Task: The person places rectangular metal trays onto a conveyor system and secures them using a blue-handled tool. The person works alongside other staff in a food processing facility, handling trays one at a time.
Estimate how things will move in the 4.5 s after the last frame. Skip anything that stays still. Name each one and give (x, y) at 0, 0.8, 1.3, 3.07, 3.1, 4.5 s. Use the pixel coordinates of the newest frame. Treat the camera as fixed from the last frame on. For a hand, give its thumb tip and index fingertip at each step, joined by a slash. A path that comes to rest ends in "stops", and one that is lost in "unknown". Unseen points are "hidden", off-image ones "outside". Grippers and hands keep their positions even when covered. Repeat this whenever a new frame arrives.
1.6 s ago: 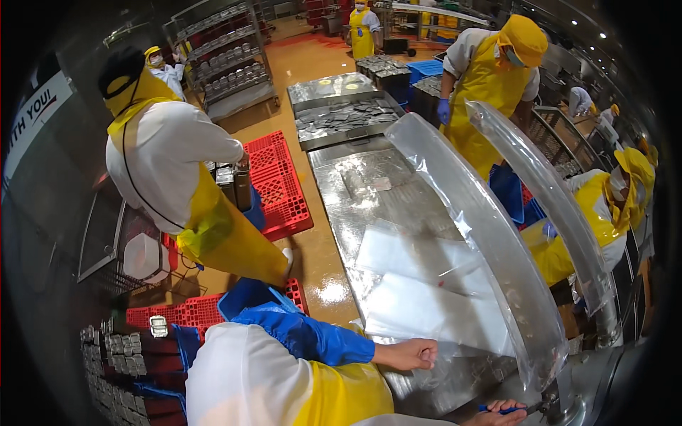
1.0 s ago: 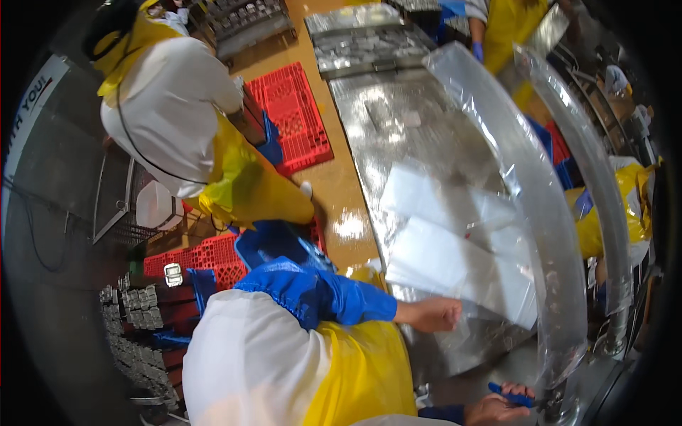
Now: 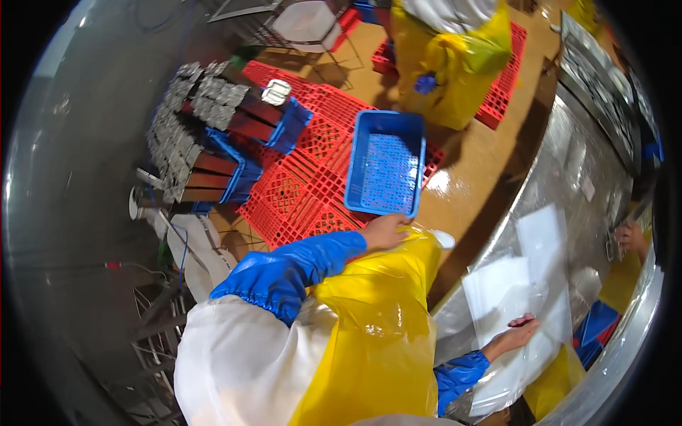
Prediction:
blue crate of rectangular metal molds: (197, 170) (197, 170) (197, 170) (223, 185) (221, 188) (278, 214)
left hand: (409, 234)/(406, 222) (263, 279)/(261, 280) (202, 201)/(204, 199) (232, 215)/(231, 223) (233, 221)/(232, 228) (224, 206)/(235, 206)
right hand: (540, 323)/(526, 317) (413, 221)/(406, 234) (266, 181)/(279, 185) (247, 182)/(250, 180) (248, 188)/(251, 186) (327, 241)/(335, 253)

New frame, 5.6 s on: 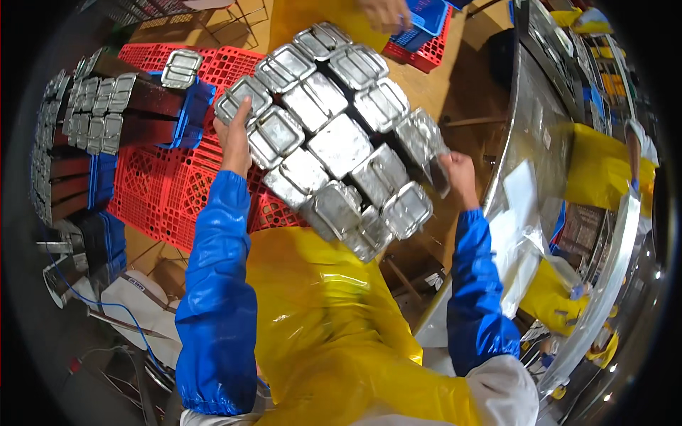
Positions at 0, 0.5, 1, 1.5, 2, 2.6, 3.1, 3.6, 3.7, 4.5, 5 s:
blue crate of rectangular metal molds: (330, 138) (454, 121) stops
clear plastic bag: (509, 256) (509, 256) (509, 256) (508, 261) (491, 284) (496, 289) (476, 315) (495, 316) (498, 312) (523, 307) (527, 313)
left hand: (247, 100)/(230, 105) (254, 179)/(254, 179) (423, 275)/(423, 263) (509, 256)/(496, 250) (501, 270)/(500, 267) (510, 284)/(514, 277) (479, 316)/(483, 310) (508, 311)/(512, 307) (509, 306)/(514, 302) (534, 300)/(537, 295) (536, 305)/(541, 299)
right hand: (440, 154)/(441, 165) (464, 236)/(461, 240) (511, 235)/(520, 238) (516, 273)/(521, 270) (506, 305)/(508, 308) (499, 309)/(498, 311) (482, 335)/(479, 336) (500, 335)/(498, 334) (498, 340)/(497, 337) (503, 388)/(508, 379) (510, 390)/(511, 379)

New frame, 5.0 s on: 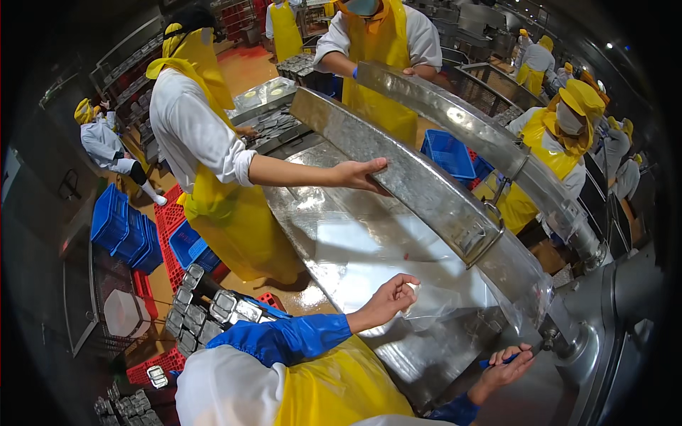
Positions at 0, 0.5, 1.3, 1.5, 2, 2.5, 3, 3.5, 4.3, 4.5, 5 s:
blue valve handle: (503, 360) (502, 360) (504, 360) (506, 359) (516, 358) (511, 349) (514, 318) (504, 317) (505, 360) stops
clear plastic bag: (435, 304) (435, 299) (460, 309) (468, 310) (473, 319) (480, 321) (442, 283) (422, 300) (429, 314) (432, 335) (411, 329)
left hand: (414, 300)/(419, 285) (417, 295)/(422, 276) (459, 306)/(462, 267) (461, 316)/(469, 270) (471, 328)/(482, 290) (475, 332)/(487, 302) (437, 276)/(437, 247) (409, 295)/(413, 273) (420, 309)/(424, 287) (420, 328)/(426, 309) (396, 321)/(394, 315)
right hand: (532, 354)/(525, 342) (530, 354)/(524, 343) (524, 352)/(517, 346) (524, 352)/(517, 346) (517, 347)/(517, 345) (521, 345)/(516, 341) (541, 343)/(533, 326) (549, 338)/(541, 325) (529, 349)/(526, 341) (530, 351)/(514, 339) (426, 317)/(428, 318)

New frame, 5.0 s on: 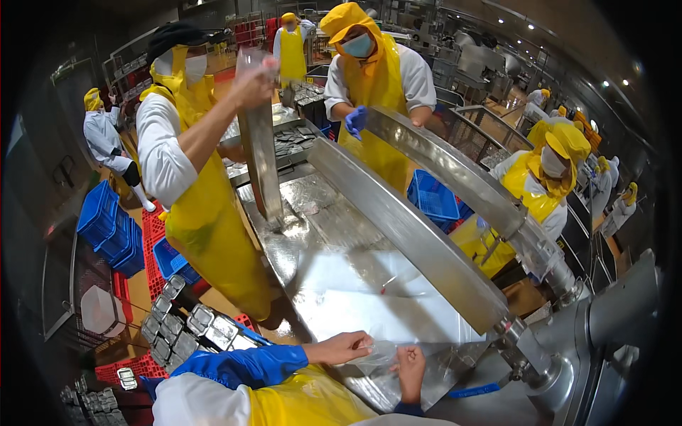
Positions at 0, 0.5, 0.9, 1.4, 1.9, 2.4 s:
clear plastic bag: (384, 360) (328, 237) (335, 194) (387, 226) (434, 261) (429, 259)
left hand: (369, 351)/(368, 346) (305, 198)/(309, 201) (341, 157)/(340, 163) (451, 273)/(451, 264) (504, 361)/(501, 356) (468, 399)/(490, 374)
right hand: (400, 350)/(401, 351) (346, 220)/(340, 226) (375, 200)/(368, 199) (442, 268)/(434, 264) (422, 411)/(415, 411) (413, 404)/(408, 406)

